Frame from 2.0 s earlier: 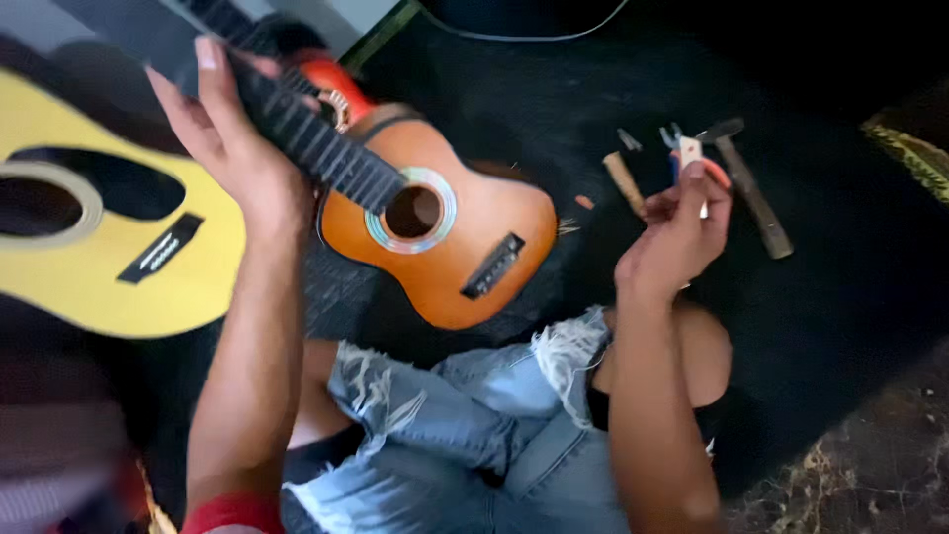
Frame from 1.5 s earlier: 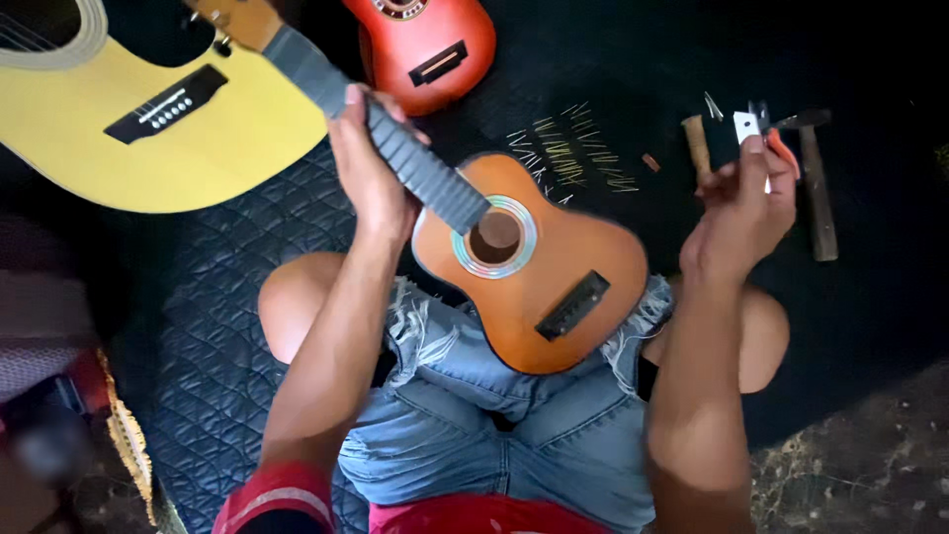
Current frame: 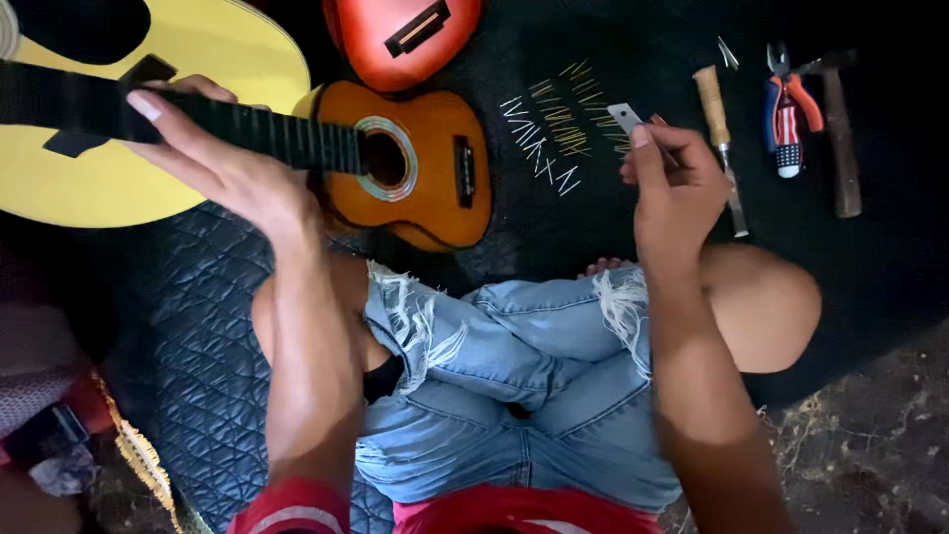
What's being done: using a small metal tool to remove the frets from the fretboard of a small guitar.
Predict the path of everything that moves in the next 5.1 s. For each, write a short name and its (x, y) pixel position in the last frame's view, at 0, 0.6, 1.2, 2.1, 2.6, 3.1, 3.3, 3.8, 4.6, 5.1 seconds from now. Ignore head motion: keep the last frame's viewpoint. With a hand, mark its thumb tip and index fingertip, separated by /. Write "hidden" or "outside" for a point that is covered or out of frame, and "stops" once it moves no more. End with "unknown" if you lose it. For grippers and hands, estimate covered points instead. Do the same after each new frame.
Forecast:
small orange-brown guitar: (340, 148) (354, 158) (354, 159) (357, 163) stops
small metal utility blade: (629, 122) (580, 138) (430, 135) (420, 151) (419, 156) (419, 163) (426, 204) (417, 156) (418, 167) (420, 156)
left hand: (139, 106)/(170, 97) (75, 132)/(105, 74) (127, 203)/(196, 120) (135, 219)/(203, 128) (135, 223)/(199, 127) (131, 225)/(200, 123) (131, 221)/(195, 127) (138, 223)/(204, 124) (140, 227)/(206, 128) (139, 222)/(208, 132)
right hand: (641, 134)/(639, 131) (592, 150)/(590, 147) (444, 145)/(439, 145) (433, 163)/(434, 169) (431, 172)/(430, 180) (430, 176)/(433, 192) (444, 212)/(440, 217) (430, 168)/(433, 181) (428, 181)/(431, 195) (434, 170)/(439, 184)

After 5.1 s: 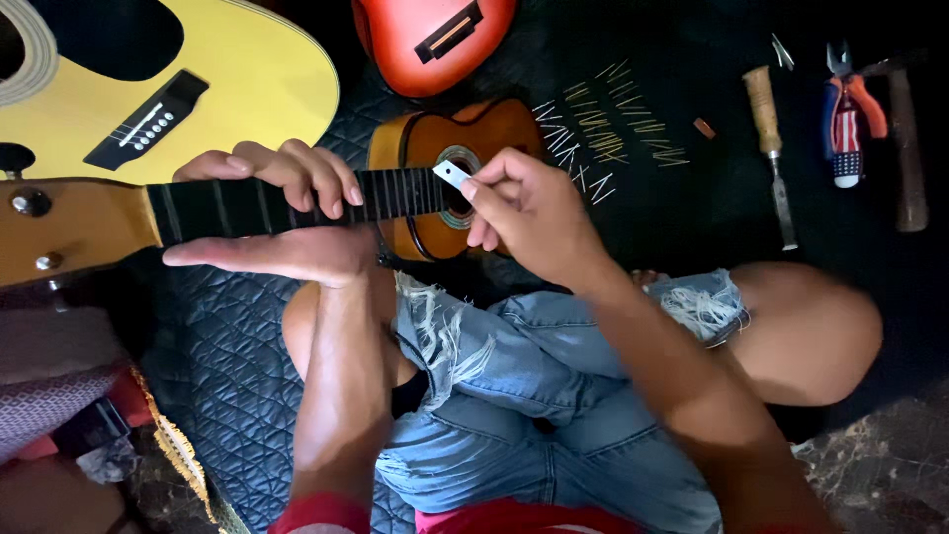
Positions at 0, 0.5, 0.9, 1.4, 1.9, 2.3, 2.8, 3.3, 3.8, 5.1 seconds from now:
small metal utility blade: (452, 175) (450, 173) (448, 177) (453, 186) (446, 176) (446, 243) (446, 177) (441, 212) (440, 180) (505, 157)
left hand: (176, 260)/(242, 167) (179, 265)/(243, 164) (182, 267)/(244, 168) (179, 265)/(245, 172) (190, 271)/(258, 178) (181, 265)/(247, 170) (199, 273)/(264, 176) (189, 275)/(258, 175) (197, 273)/(268, 181) (174, 194)/(201, 106)
right hand: (467, 189)/(471, 203) (463, 186)/(463, 197) (458, 194)/(464, 205) (468, 200)/(466, 208) (460, 190)/(462, 203) (464, 252)/(461, 261) (460, 191)/(462, 201) (453, 230)/(461, 243) (456, 196)/(463, 205) (523, 174)/(521, 177)

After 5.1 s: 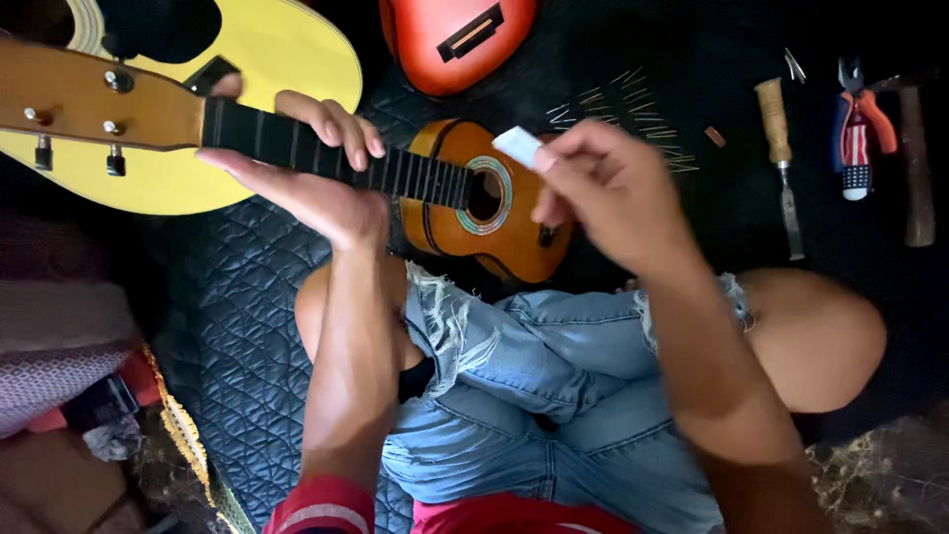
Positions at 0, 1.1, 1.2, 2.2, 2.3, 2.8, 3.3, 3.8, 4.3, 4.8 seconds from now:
small orange-brown guitar: (427, 179) (401, 214) (399, 213) (408, 216) (405, 216) (404, 218) (397, 218) (399, 222) (384, 221) (388, 219)
small metal utility blade: (520, 147) (438, 212) (434, 227) (438, 208) (431, 232) (434, 211) (420, 240) (423, 210) (416, 211) (418, 221)
left hand: (210, 163)/(240, 82) (167, 214)/(253, 141) (165, 216)/(250, 143) (169, 230)/(255, 151) (168, 232)/(249, 153) (170, 236)/(258, 155) (167, 234)/(255, 157) (167, 238)/(260, 160) stops
right hand: (537, 164)/(535, 168) (441, 230)/(449, 241) (434, 250)/(442, 263) (445, 226)/(451, 240) (437, 257)/(437, 258) (443, 231)/(449, 242) (426, 261)/(431, 271) (432, 229)/(443, 245) (420, 236)/(429, 245) (427, 244)/(436, 260)

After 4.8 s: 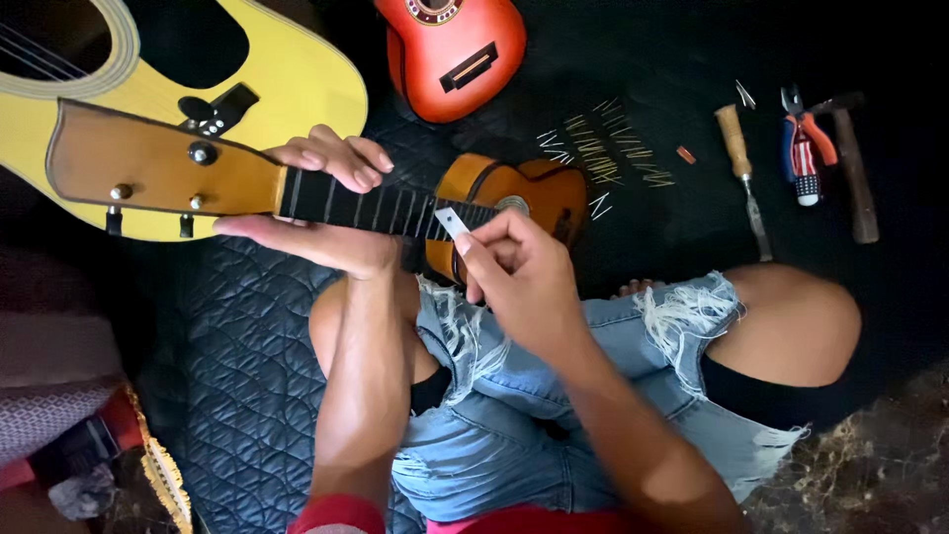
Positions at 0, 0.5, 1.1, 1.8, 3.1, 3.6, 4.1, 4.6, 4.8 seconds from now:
small metal utility blade: (451, 223) (443, 211) (444, 210) (449, 243) (437, 243) (445, 220) (435, 220) (430, 271) (439, 227)
left hand: (226, 239)/(322, 165) (229, 237)/(323, 165) (226, 238)/(323, 165) (227, 232)/(324, 164) (232, 241)/(328, 167) (240, 249)/(332, 172) stops
right hand: (460, 244)/(468, 259) (451, 232)/(460, 245) (452, 228)/(464, 238) (459, 262)/(465, 276) (443, 265)/(448, 276) (452, 242)/(464, 258) (439, 243)/(449, 260) (443, 289)/(449, 303) (445, 251)/(457, 265)

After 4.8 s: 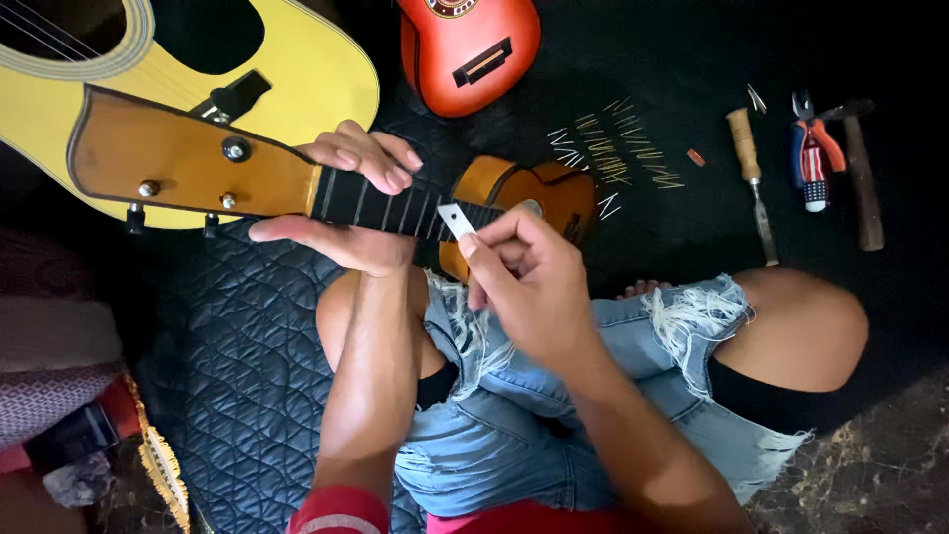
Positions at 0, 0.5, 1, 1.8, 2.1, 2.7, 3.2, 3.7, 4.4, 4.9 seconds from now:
small orange-brown guitar: (443, 220) (435, 219) (451, 219) (431, 221) (450, 221) (422, 220) (438, 201) (451, 212) (429, 207) (445, 222)
small metal utility blade: (457, 221) (446, 208) (436, 243) (434, 205) (424, 242) (429, 204) (422, 212) (432, 221) (404, 202) (387, 270)
left hand: (258, 245)/(358, 164) (257, 246)/(354, 164) (260, 249)/(355, 165) (264, 246)/(355, 164) (267, 251)/(357, 165) (274, 244)/(367, 167) (274, 250)/(370, 173) (272, 249)/(373, 174) (275, 249)/(372, 174) (279, 254)/(371, 174)
right hand: (463, 246)/(474, 260) (451, 232)/(465, 248) (443, 263)/(456, 281) (443, 232)/(456, 243) (433, 265)/(446, 284) (442, 232)/(442, 236) (432, 240)/(433, 246) (445, 251)/(448, 253) (417, 229)/(419, 236) (403, 304)/(418, 314)

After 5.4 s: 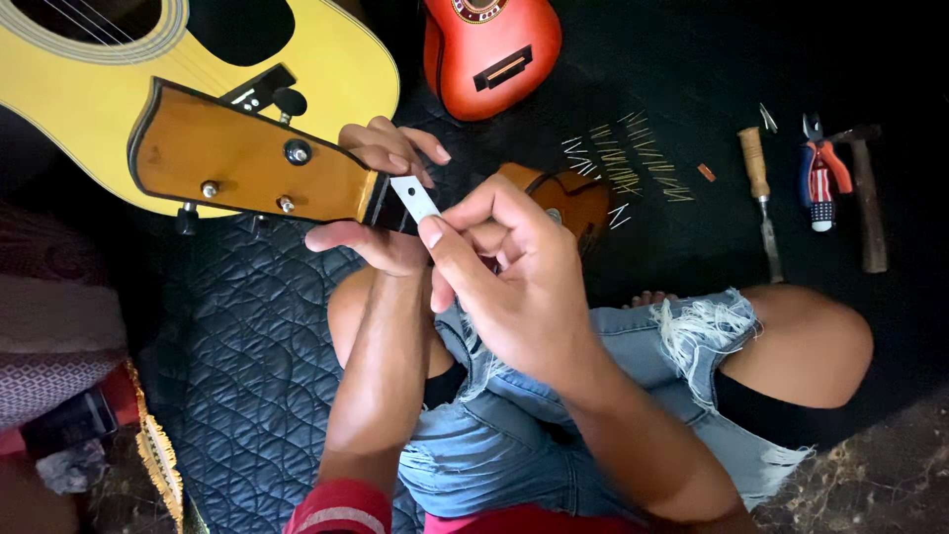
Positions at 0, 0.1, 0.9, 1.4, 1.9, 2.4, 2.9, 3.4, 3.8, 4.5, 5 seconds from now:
small orange-brown guitar: (393, 208) (393, 208) (453, 215) (480, 225) (505, 208) (517, 204) (513, 201) (511, 194) (501, 189) (500, 189) (518, 191)
small metal utility blade: (415, 199) (414, 197) (404, 225) (407, 293) (569, 260) (714, 215) (720, 216) (707, 217) (652, 221) (550, 201) (528, 261)
left hand: (311, 249)/(405, 173) (313, 252)/(405, 173) (305, 245)/(409, 175) (298, 236)/(404, 173) (315, 194)/(409, 141) (333, 178)/(407, 120) (327, 163)/(396, 111) (329, 145)/(379, 83) (409, 103)/(336, 55) (423, 111)/(348, 73) (441, 115)/(394, 87)
right hand: (428, 232)/(445, 244) (429, 229)/(447, 241) (412, 253)/(434, 271) (422, 319)/(437, 337) (572, 280)/(575, 285) (713, 223)/(719, 229) (721, 223)/(720, 230) (709, 226)/(711, 238) (655, 238)/(652, 237) (553, 218)/(556, 223) (533, 277)/(538, 286)

